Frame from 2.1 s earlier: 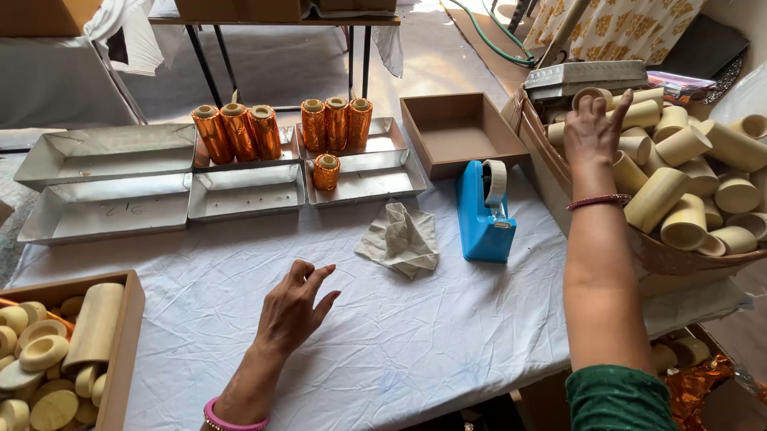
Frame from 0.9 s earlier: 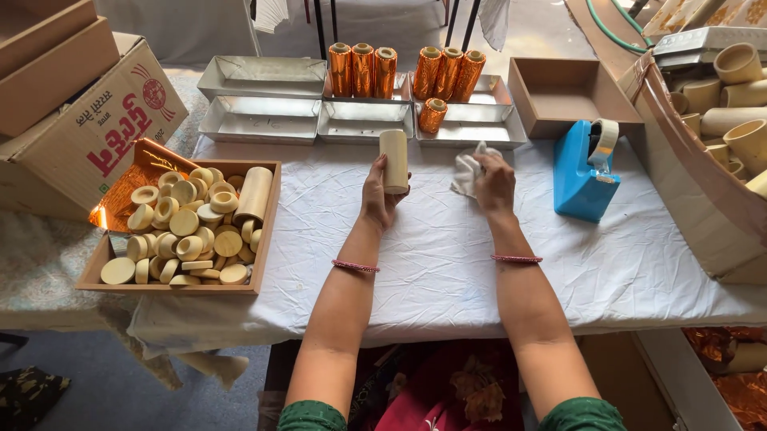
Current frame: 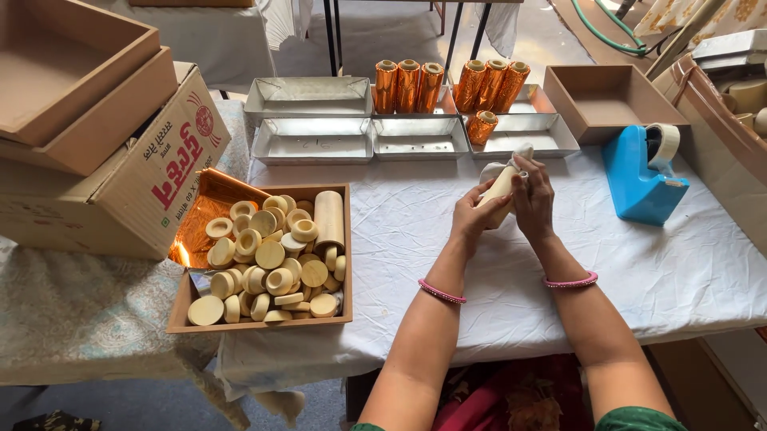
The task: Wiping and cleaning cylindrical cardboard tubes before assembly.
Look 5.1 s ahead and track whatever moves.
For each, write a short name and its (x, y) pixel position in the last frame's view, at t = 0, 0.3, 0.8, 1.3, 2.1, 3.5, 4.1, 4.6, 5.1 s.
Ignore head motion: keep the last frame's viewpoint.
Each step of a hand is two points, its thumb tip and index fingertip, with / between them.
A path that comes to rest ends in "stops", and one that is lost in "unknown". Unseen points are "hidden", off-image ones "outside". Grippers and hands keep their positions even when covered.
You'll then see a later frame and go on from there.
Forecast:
beige cylindrical tube: (497, 195) (458, 178) (437, 197) (448, 194) (416, 178) (439, 201) (429, 185) (434, 174) (436, 177)
off-white wiping cloth: (506, 170) (495, 205) (454, 189) (464, 215) (438, 180) (454, 172) (441, 177) (430, 184) (437, 181)
left hand: (502, 194)/(496, 182) (448, 169)/(432, 170) (459, 205)/(454, 174) (460, 211)/(450, 177) (408, 166)/(416, 161) (433, 173)/(452, 171) (420, 175)/(439, 170) (412, 170)/(430, 162) (423, 173)/(434, 166)
right hand: (513, 177)/(514, 157) (493, 183)/(497, 179) (458, 193)/(458, 168) (472, 189)/(468, 173) (445, 187)/(443, 169) (454, 192)/(462, 160) (428, 206)/(421, 183) stops

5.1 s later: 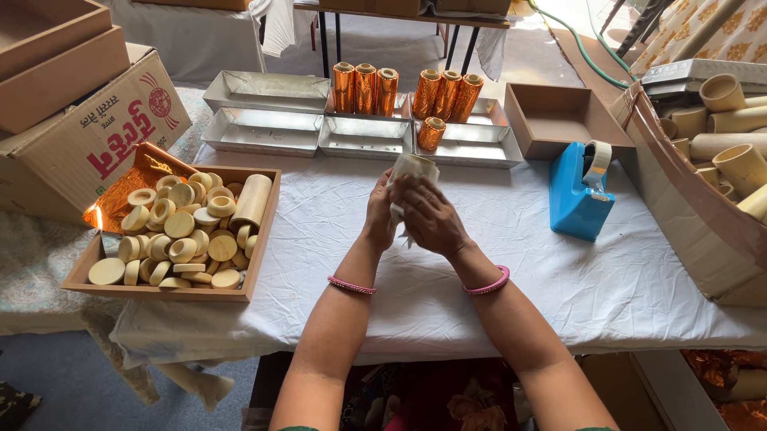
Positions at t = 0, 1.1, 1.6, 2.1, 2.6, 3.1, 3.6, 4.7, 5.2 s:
beige cylindrical tube: (407, 180) (410, 179) (403, 190) (403, 192) (406, 203) (408, 201) (403, 198) (399, 193) (396, 191)
off-white wiping cloth: (406, 183) (406, 185) (410, 178) (406, 179) (418, 174) (418, 172) (412, 180) (403, 181) (402, 180)

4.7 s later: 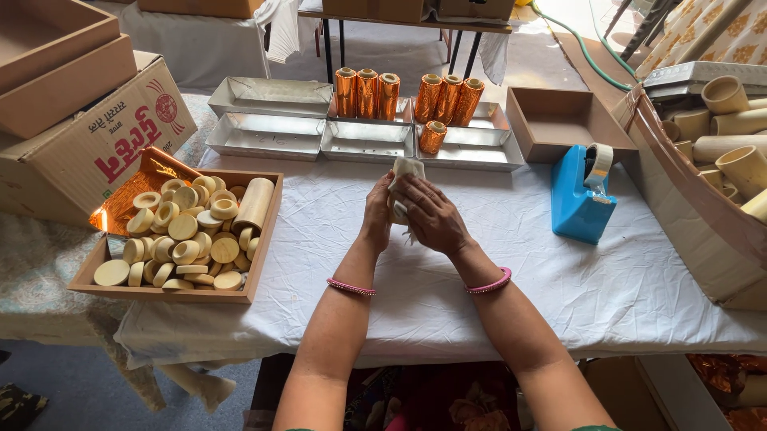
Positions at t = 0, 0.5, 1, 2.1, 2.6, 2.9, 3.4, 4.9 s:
left hand: (387, 174)/(403, 171) (386, 174)/(403, 174) (389, 174)/(398, 170) (379, 171)/(396, 169) (378, 174)/(396, 167) (381, 172)/(397, 168) (385, 175)/(400, 171) (410, 200)/(404, 170)

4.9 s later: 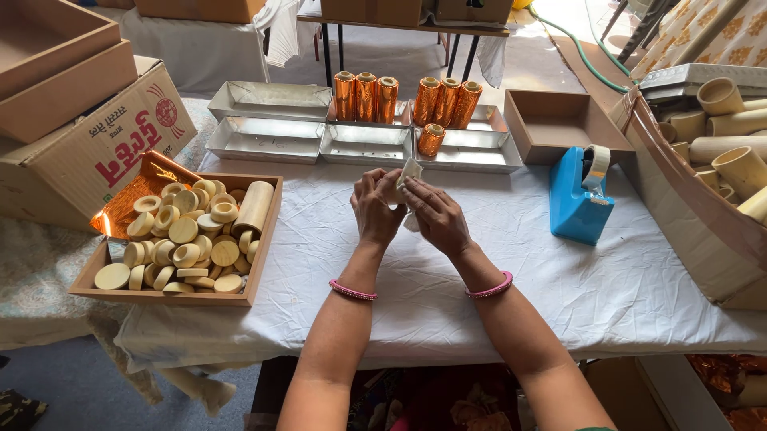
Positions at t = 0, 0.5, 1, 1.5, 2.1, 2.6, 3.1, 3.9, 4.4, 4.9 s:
off-white wiping cloth: (410, 188) (411, 200) (425, 204) (413, 209) (419, 207) (414, 212) (410, 211) (413, 217) (421, 209) (416, 213)
left hand: (407, 202)/(401, 171) (409, 199)/(402, 173) (403, 199)/(404, 174) (405, 199)/(407, 175) (413, 203)/(412, 180) (411, 203)/(411, 179) (411, 200)/(408, 175) (409, 198)/(406, 174) (415, 203)/(413, 180) (412, 205)/(414, 181)
right hand: (412, 202)/(402, 190) (409, 204)/(404, 188) (426, 197)/(424, 190) (410, 199)/(409, 190) (417, 196)/(419, 189) (412, 199)/(411, 192) (412, 203)/(411, 198) (413, 200)/(413, 193) stops

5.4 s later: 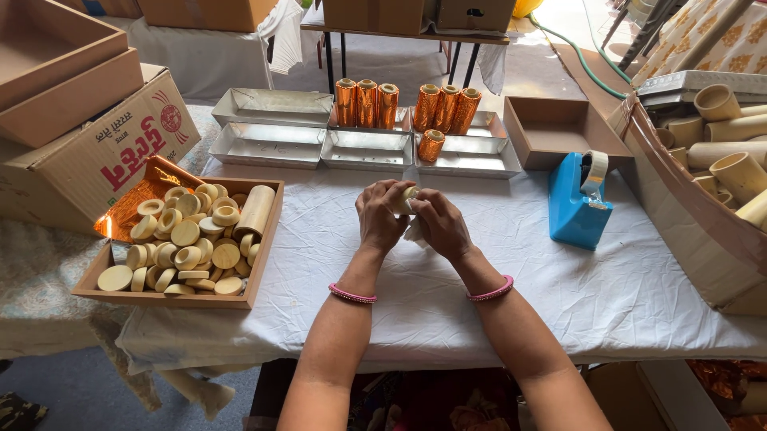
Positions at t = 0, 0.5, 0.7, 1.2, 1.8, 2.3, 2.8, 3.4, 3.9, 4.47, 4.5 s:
beige cylindrical tube: (401, 199) (395, 193) (397, 195) (402, 206) (395, 197) (390, 192) (396, 190) (382, 191) (388, 195) stops
off-white wiping cloth: (415, 224) (408, 209) (391, 208) (413, 189) (412, 199) (413, 206) (420, 205) (417, 207) stops
left hand: (413, 211)/(414, 186) (402, 195)/(390, 174) (380, 183)/(392, 176) (386, 181)/(397, 181) (382, 182)/(391, 174) (378, 183)/(369, 174) (386, 183)/(369, 174) (389, 186)/(363, 177) (402, 203)/(402, 179) stops
right hand: (415, 208)/(415, 202) (415, 213)/(405, 194) (399, 216)/(390, 196) (414, 206)/(407, 188) (418, 209)/(412, 189) (414, 210)/(414, 191) (421, 206)/(421, 188) (421, 205)/(420, 191) (418, 206)/(413, 190) (416, 207)/(417, 195) (417, 206)/(419, 193)

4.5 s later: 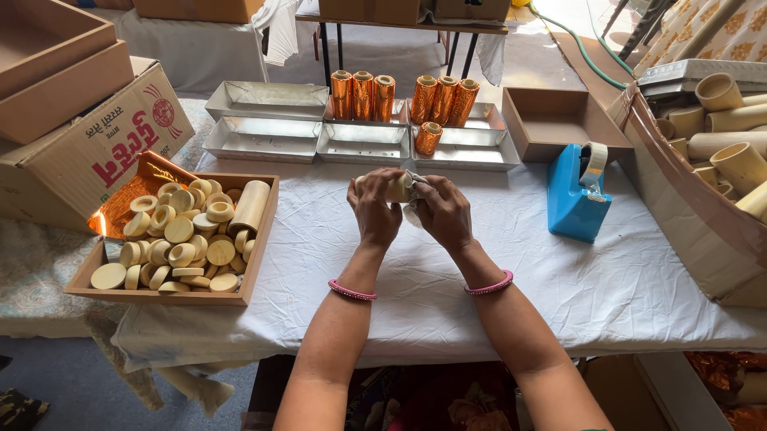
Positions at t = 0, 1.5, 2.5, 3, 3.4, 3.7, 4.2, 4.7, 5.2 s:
beige cylindrical tube: (386, 188) (394, 190) (386, 188) (387, 189) (388, 186) (395, 184) (404, 187) (405, 187) (399, 195)
off-white wiping cloth: (411, 198) (413, 198) (400, 184) (410, 184) (405, 185) (414, 180) (418, 174) (417, 177) (406, 176)
left hand: (395, 198)/(400, 173) (396, 199)/(402, 176) (393, 193)/(393, 173) (396, 194)/(401, 173) (397, 193)/(396, 171) (404, 195)/(400, 169) (409, 199)/(409, 169) (413, 206)/(407, 170) (398, 180)/(394, 163)
right hand: (415, 198)/(416, 185) (408, 202)/(409, 191) (409, 205)/(400, 195) (417, 200)/(409, 189) (413, 202)/(405, 192) (422, 195)/(418, 185) (421, 187)/(417, 177) (423, 188)/(419, 178) (414, 195)/(407, 187)

